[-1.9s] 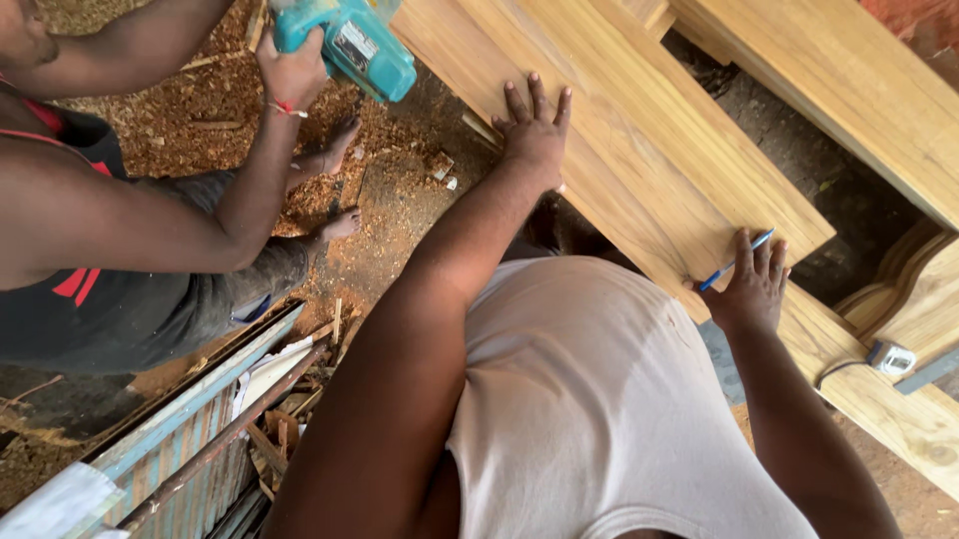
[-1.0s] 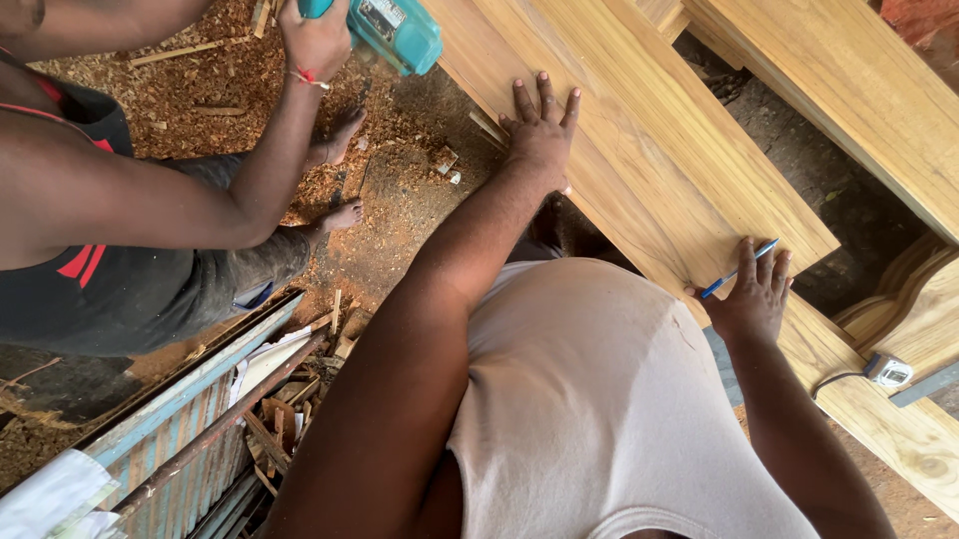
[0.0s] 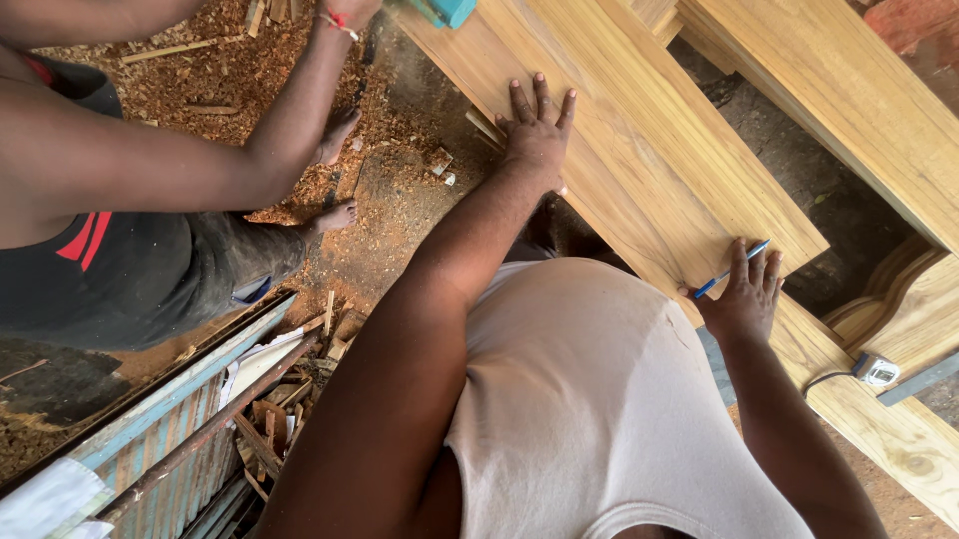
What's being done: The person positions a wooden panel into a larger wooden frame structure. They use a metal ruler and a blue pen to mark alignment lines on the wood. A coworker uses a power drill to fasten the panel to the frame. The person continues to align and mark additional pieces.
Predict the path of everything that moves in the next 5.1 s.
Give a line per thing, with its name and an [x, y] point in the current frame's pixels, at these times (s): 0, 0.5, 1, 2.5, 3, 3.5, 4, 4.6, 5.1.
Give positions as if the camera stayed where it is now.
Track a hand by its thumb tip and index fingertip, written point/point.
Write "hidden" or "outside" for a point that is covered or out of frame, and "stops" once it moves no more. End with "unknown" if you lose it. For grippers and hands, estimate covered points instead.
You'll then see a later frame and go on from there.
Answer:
wide wooden panel: [596, 108] [596, 108] [596, 108] [596, 108] [596, 108] [596, 108] [596, 108] [607, 151] [637, 179]
blue pen: [731, 269] [733, 269] [733, 270] [734, 267] [705, 278] [687, 291] [705, 295] [784, 346] [825, 368]
left hand: [562, 192]/[569, 84] [564, 193]/[571, 84] [563, 192]/[571, 83] [557, 189]/[563, 91] [462, 324]/[435, 310] [441, 346]/[421, 335] [457, 316]/[437, 301] [473, 193]/[447, 184] [476, 101]/[482, 105]
right hand: [677, 293]/[745, 239] [679, 293]/[747, 240] [679, 291]/[747, 239] [681, 290]/[741, 234] [657, 304]/[710, 249] [640, 314]/[697, 262] [654, 310]/[717, 261] [756, 307]/[780, 322] [823, 349]/[822, 353]

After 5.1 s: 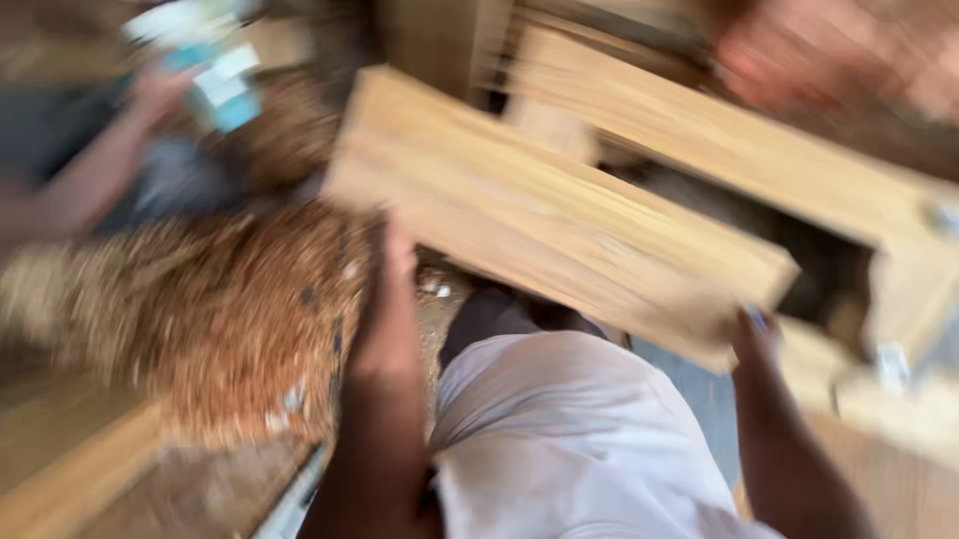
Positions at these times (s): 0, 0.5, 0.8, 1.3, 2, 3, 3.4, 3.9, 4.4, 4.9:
wide wooden panel: [554, 217] [603, 272] [620, 268] [663, 240] [681, 190] [719, 214] [658, 193] [604, 300] [597, 268] [613, 272]
blue pen: [757, 319] [794, 446] [840, 448] [849, 324] [839, 214] [857, 206] [800, 233] [790, 413] [812, 436] [831, 457]
left hand: [395, 197]/[404, 199] [456, 207]/[449, 208] [464, 202]/[441, 197] [613, 178]/[591, 170] [560, 176]/[531, 150] [616, 182]/[591, 131] [656, 270]/[640, 228] [526, 286]/[526, 291] [500, 251]/[495, 255] [497, 249]/[499, 254]
right hand: [746, 303]/[751, 307] [786, 421]/[791, 437] [824, 429]/[826, 434] [812, 295]/[827, 284] [815, 190]/[806, 199] [829, 187]/[820, 199] [770, 200]/[766, 209] [763, 381]/[774, 365] [784, 440]/[785, 442] [814, 418]/[821, 424]

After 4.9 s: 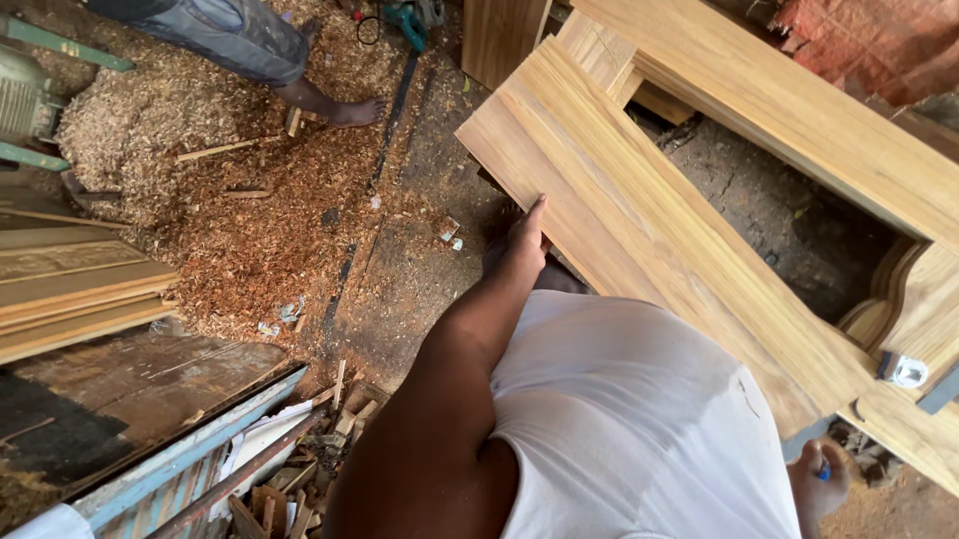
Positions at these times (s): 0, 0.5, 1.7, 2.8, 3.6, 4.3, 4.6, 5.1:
wide wooden panel: [652, 240] [700, 243] stops
blue pen: [823, 469] [926, 449] [676, 309] [614, 206] [591, 160] [591, 158] [609, 153] [670, 229]
silver tape measure: [904, 371] [904, 371] [656, 305] [612, 224] hidden hidden [592, 201] [622, 249]
left hand: [544, 197]/[544, 206] [516, 275]/[505, 265] [597, 241]/[583, 229] [546, 222]/[565, 160] [544, 208]/[555, 153] [546, 204]/[561, 149] [547, 204]/[559, 150] [569, 242]/[560, 188]
right hand: [816, 428]/[821, 437] [933, 423]/[958, 431] [659, 304]/[673, 291] [599, 206]/[610, 192] [570, 144]/[566, 151] [568, 142]/[565, 148] [582, 139]/[579, 144] [663, 225]/[670, 211]

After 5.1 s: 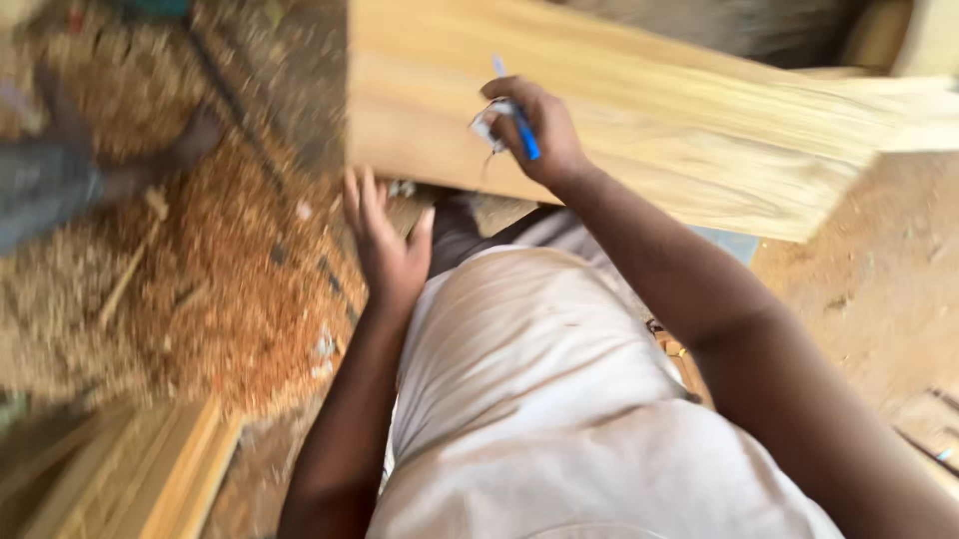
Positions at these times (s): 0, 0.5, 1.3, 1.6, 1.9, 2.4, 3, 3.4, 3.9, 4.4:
blue pen: [517, 115] outside [771, 116] [684, 159] [545, 131] [568, 176] [524, 145] [471, 136] [376, 200] hidden
silver tape measure: [494, 124] outside stops
metal try square: hidden outside [952, 19] [577, 164] [429, 147] [389, 131] [383, 120] [385, 120] [378, 136] [373, 135]
left hand: [431, 217]/[373, 174] [427, 293]/[408, 284] [508, 265]/[467, 242] [534, 230]/[517, 227] [450, 242]/[439, 249] [438, 224]/[435, 220] [441, 212]/[442, 210] [441, 217]/[446, 218] [437, 227]/[440, 227] [427, 239]/[431, 239]
right hand: [507, 117]/[502, 94] outside [917, 22]/[930, 20] [655, 163]/[658, 138] [530, 168]/[521, 134] [540, 186]/[527, 168] [499, 158]/[491, 145] [445, 154]/[444, 142] [363, 220]/[359, 213] [367, 34]/[362, 14]

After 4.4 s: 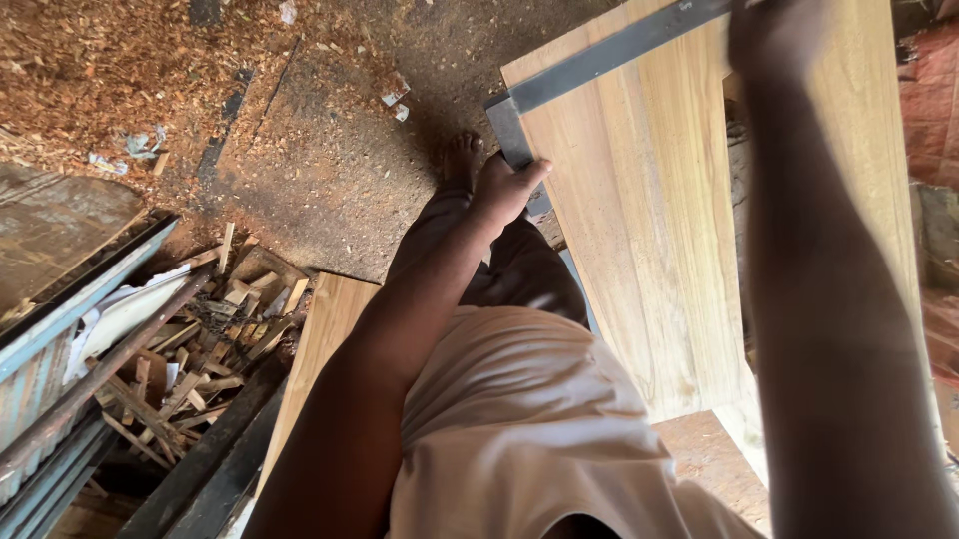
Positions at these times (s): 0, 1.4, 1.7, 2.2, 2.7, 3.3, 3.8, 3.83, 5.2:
wide wooden panel: [637, 217] [637, 217] [643, 210] [682, 199] [666, 237] [648, 257] [598, 283] stops
blue pen: hidden [808, 506] [745, 508] [686, 473] [611, 423] [552, 389] [556, 414] [556, 414] [556, 405]
metal try square: [611, 52] outside outside outside outside hidden hidden hidden hidden
left hand: [547, 161]/[541, 165] [588, 233]/[571, 224] [614, 215]/[593, 217] [642, 234]/[619, 240] [640, 114]/[636, 52] [617, 236]/[593, 218] [553, 228]/[554, 204] [550, 221]/[553, 197] [546, 158]/[556, 122]
right hand: [744, 7]/outside [815, 492]/[820, 501] [753, 491]/[758, 496] [716, 491]/[700, 461] [630, 406]/[628, 406] [568, 372]/[566, 371] [570, 396]/[565, 401] [572, 396]/[567, 401] [570, 387]/[568, 394]

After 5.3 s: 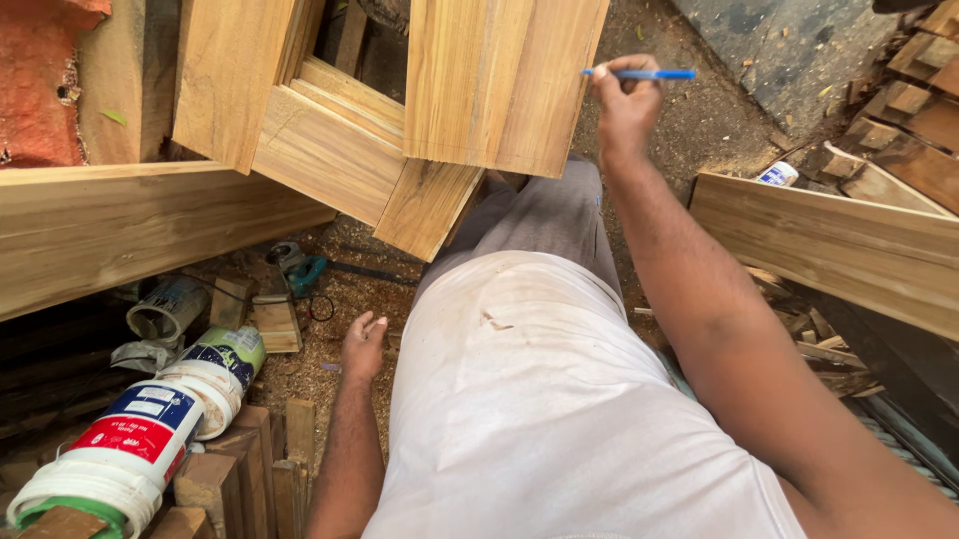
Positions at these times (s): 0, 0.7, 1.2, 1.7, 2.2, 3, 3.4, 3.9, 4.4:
wide wooden panel: [506, 22] [506, 22] [506, 22] [506, 22] [459, 27] [451, 150] [538, 141] [559, 198] [549, 182]
blue pen: [640, 73] [662, 53] outside outside outside outside outside outside outside
left hand: [385, 322]/[369, 314] [388, 352]/[376, 347] [433, 391]/[423, 379] [417, 353]/[413, 347] [412, 257]/[424, 262] [388, 387]/[396, 389] [395, 444]/[411, 411] [398, 437]/[404, 410] [388, 428]/[395, 402]
right hand: [601, 67]/[614, 62] [620, 43]/[636, 41] unknown

